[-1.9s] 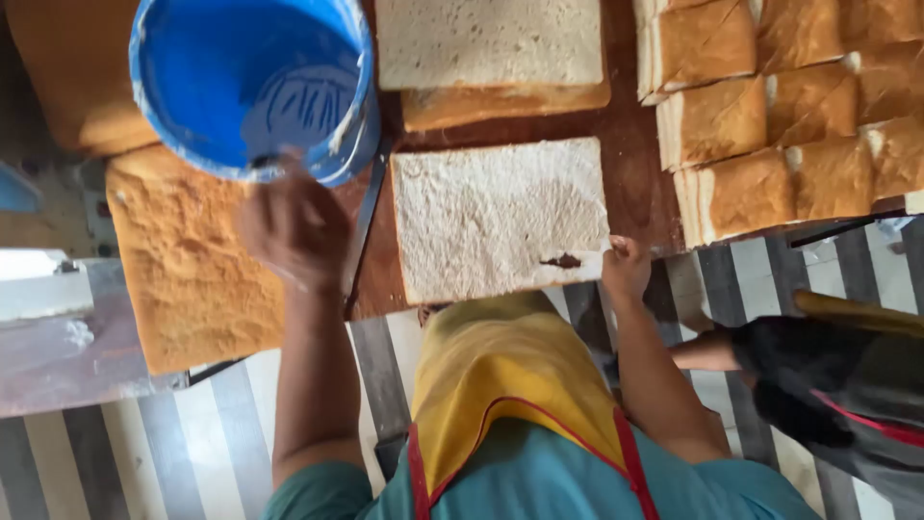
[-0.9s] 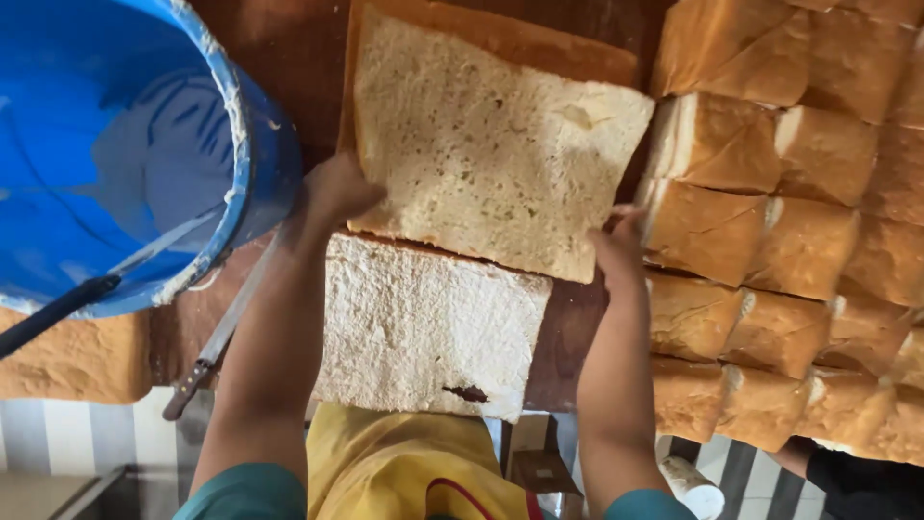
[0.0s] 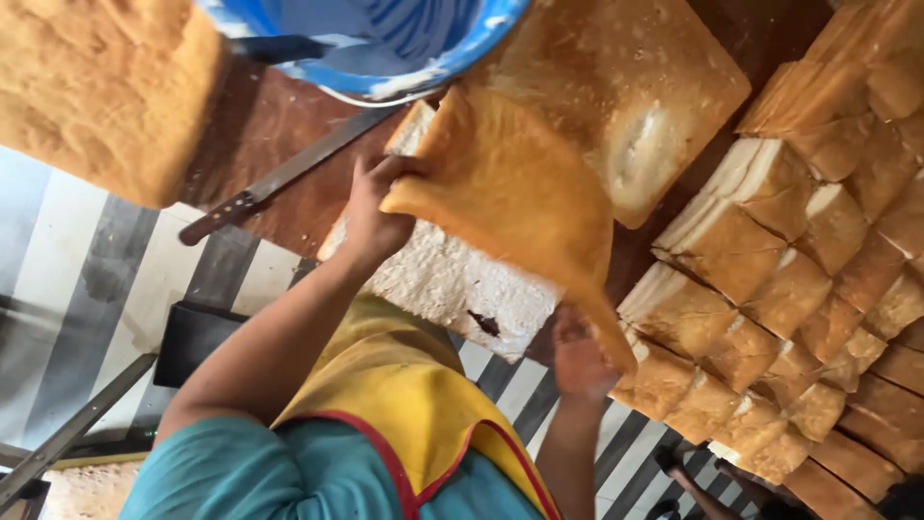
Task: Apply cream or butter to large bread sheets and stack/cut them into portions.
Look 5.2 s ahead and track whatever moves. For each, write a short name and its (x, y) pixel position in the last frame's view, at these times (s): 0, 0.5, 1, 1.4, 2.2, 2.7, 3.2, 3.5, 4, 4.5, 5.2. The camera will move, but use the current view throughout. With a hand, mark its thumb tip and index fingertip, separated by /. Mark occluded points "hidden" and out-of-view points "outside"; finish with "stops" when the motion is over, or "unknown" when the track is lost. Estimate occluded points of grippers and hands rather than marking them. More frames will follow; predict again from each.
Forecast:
golden-crusted top bread sheet: (513, 195) (451, 249) (442, 250) (460, 259) (493, 258) (497, 265) (520, 274) (522, 281) (512, 271) (514, 281) (495, 278)
left hand: (438, 195)/(433, 171) (377, 236)/(368, 197) (351, 240)/(345, 212) (345, 236)/(330, 212) (327, 239)/(319, 217) (342, 248)/(338, 220) (413, 296)/(427, 291) (393, 294)/(418, 295) (290, 259)/(309, 253) (322, 252)/(306, 230) (340, 216)/(318, 188)
right hand: (620, 339)/(604, 305) (548, 327)/(559, 305) (531, 327)/(540, 316) (526, 333)/(539, 322) (505, 325)/(516, 320) (498, 322)/(508, 318) (506, 326)/(515, 320) (506, 312)/(516, 310) (530, 283)/(545, 273) (543, 278)/(567, 259) (515, 291)/(540, 289)

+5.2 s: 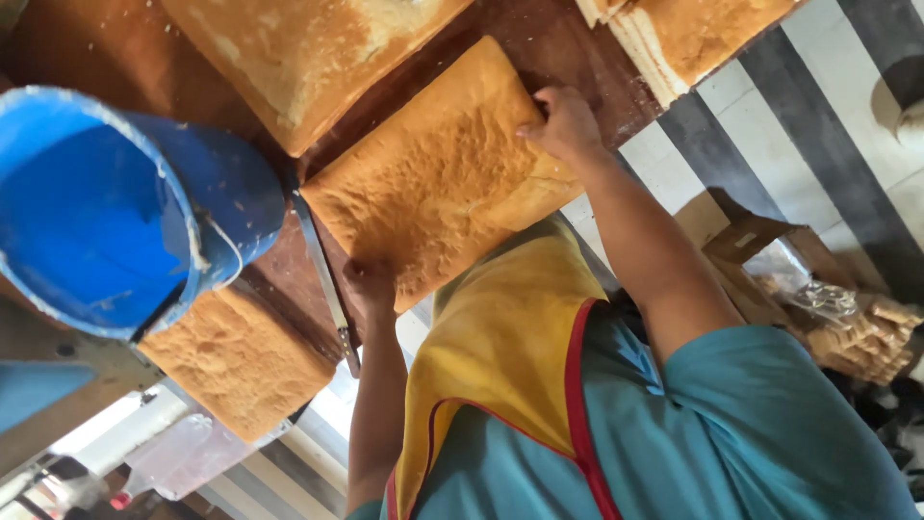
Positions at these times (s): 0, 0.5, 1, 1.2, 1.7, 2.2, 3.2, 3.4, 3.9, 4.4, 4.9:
golden-crusted top bread sheet: (440, 176) (430, 191) (413, 239) (348, 265) (253, 20) (239, 5) (228, 12) (232, 10) outside outside outside
left hand: (380, 258)/(358, 261) (364, 232)/(362, 231) (361, 244)/(340, 229) (326, 266)/(285, 242) (285, 110)/(258, 132) (295, 123)/(264, 131) (288, 146)/(265, 143) (280, 159)/(260, 148) (262, 148)/(244, 142) (254, 135)/(226, 127) (283, 163)/(275, 169)
right hand: (519, 133)/(542, 97) (535, 137)/(561, 102) (524, 142)/(536, 99) (529, 136)/(528, 74) outside outside outside (484, 15)/outside outside outside outside

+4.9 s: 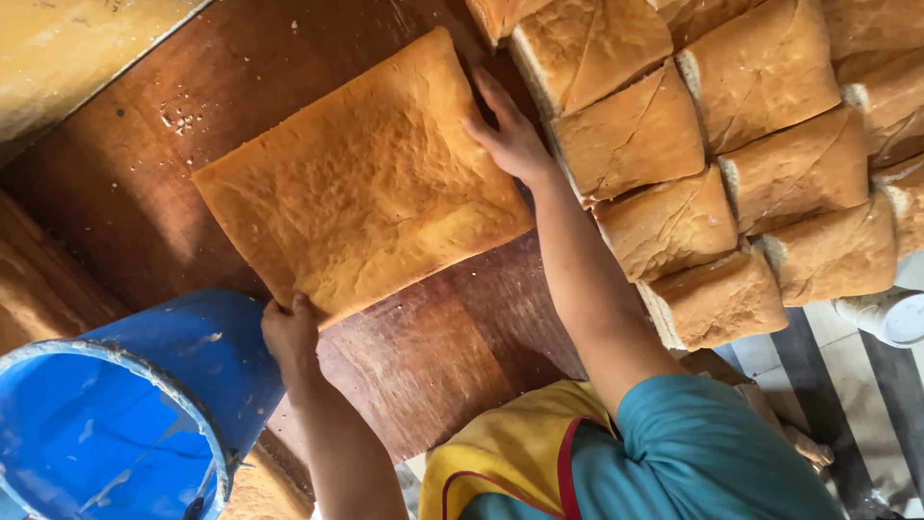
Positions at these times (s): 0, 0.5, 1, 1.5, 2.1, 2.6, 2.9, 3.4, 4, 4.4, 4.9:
golden-crusted top bread sheet: (368, 176) (357, 179) (343, 225) (315, 197) (348, 208) stops
dimpled golden top bread sheet: (267, 491) (267, 491) (267, 491) (267, 491) (179, 473) (170, 453) (137, 484) outside outside (436, 329) (467, 343)
left hand: (301, 294)/(290, 294) (305, 297)/(306, 304) (299, 274)/(276, 270) (312, 258)/(280, 274) (296, 453)/(294, 467) (271, 469)/(279, 461) (219, 506)/(222, 490) outside outside/(302, 501) (397, 356)/(374, 347) (440, 378)/(417, 373)
right hand: (462, 117)/(481, 69) (476, 138)/(486, 89) (459, 121)/(455, 73) (486, 116)/(489, 82) (436, 259)/(426, 243) (206, 347)/(215, 323) (185, 356)/(199, 335) (239, 442)/(241, 410) (622, 410)/(625, 394) (564, 291)/(578, 271) (598, 288)/(621, 281)

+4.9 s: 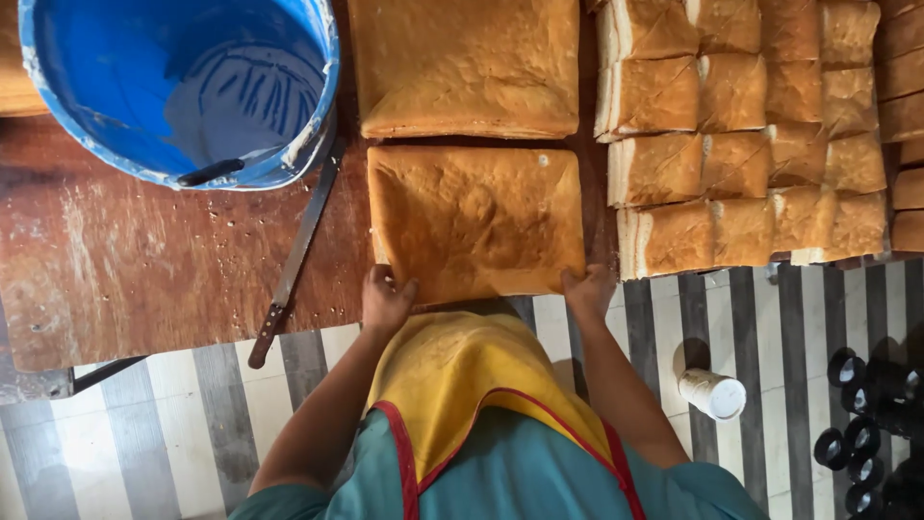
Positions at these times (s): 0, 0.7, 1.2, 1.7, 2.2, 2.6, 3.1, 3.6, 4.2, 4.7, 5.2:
blue plastic bucket: (185, 79) (185, 79) (185, 79) (185, 79) (185, 79) (185, 79) (185, 79) (263, 91) (227, 169) (223, 178) (230, 182)
black-handled spreading spatula: (224, 168) (224, 168) (224, 168) (224, 168) (224, 168) (224, 168) (224, 168) (270, 201) (300, 203) (263, 218) (251, 219)
dimpled golden top bread sheet: (476, 221) (474, 223) (482, 81) (447, 36) stops
left hand: (411, 280)/(389, 270) (401, 272)/(407, 269) (421, 150)/(399, 116) (423, 245)/(413, 202) (430, 206)/(438, 199) (430, 245)/(421, 206) (349, 259)/(350, 237) (272, 267)/(241, 211) (296, 283)/(275, 261) (237, 258)/(242, 253) (227, 271)/(225, 260)
right hand: (564, 270)/(583, 270) (549, 264)/(561, 255) (574, 142)/(569, 132) (503, 234)/(512, 195) (472, 247)/(467, 208) (468, 238)/(463, 201) (454, 218)/(461, 196) (364, 144)/(379, 121) (340, 204)/(350, 181) (329, 206)/(332, 181) (338, 198)/(329, 173)

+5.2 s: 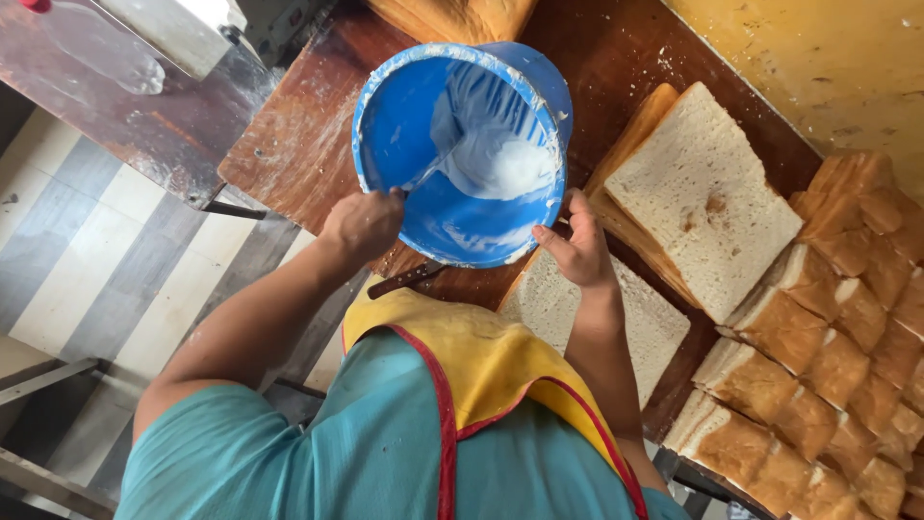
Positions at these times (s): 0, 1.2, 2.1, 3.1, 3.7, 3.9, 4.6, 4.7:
blue plastic bucket: (462, 153) (511, 125) (560, 102) (590, 113) (509, 172) (511, 170) (544, 147) (556, 140)
black-handled spreading spatula: (422, 176) (513, 204) (497, 286) (400, 130) (437, 185) (445, 193) (523, 234) (535, 224)
left hand: (391, 205)/(390, 194) (406, 262)/(428, 255) (446, 302)/(462, 289) (361, 243)/(359, 223) (404, 206)/(406, 180) (414, 233)/(423, 201) (482, 278)/(490, 254) (474, 284)/(484, 258)
right hand: (537, 229)/(543, 206) (578, 208)/(587, 179) (680, 275)/(681, 274) (613, 178)/(627, 177) (563, 258)/(576, 246) (567, 256)/(576, 231) (600, 231)/(602, 199) (611, 221)/(614, 191)

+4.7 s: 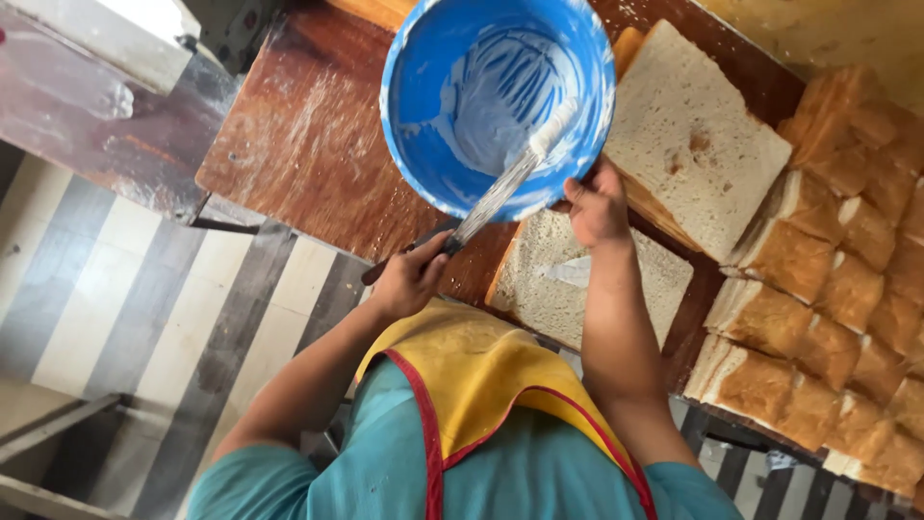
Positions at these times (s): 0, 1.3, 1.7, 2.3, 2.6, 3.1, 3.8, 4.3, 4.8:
blue plastic bucket: (498, 101) (487, 123) (472, 124) (466, 129) (466, 125) (495, 119) (486, 109) (491, 144) (488, 136)
black-handled spreading spatula: (500, 191) (422, 167) (440, 174) (498, 191) (501, 182) (499, 191) (515, 306) (407, 211) (441, 194)
left hand: (444, 260)/(450, 233) (342, 222)/(351, 203) (406, 219)/(402, 206) (474, 244)/(471, 219) (480, 233)/(478, 209) (448, 272)/(450, 243) (464, 320)/(484, 300) (328, 259)/(336, 244) (373, 241)/(377, 237)
right hand: (567, 175)/(567, 144) (553, 205)/(564, 167) (545, 203)/(550, 185) (545, 201)/(552, 184) (546, 202)/(552, 186) (572, 188)/(576, 159) (580, 173)/(587, 138) (568, 216)/(576, 169) (565, 206)/(567, 171)

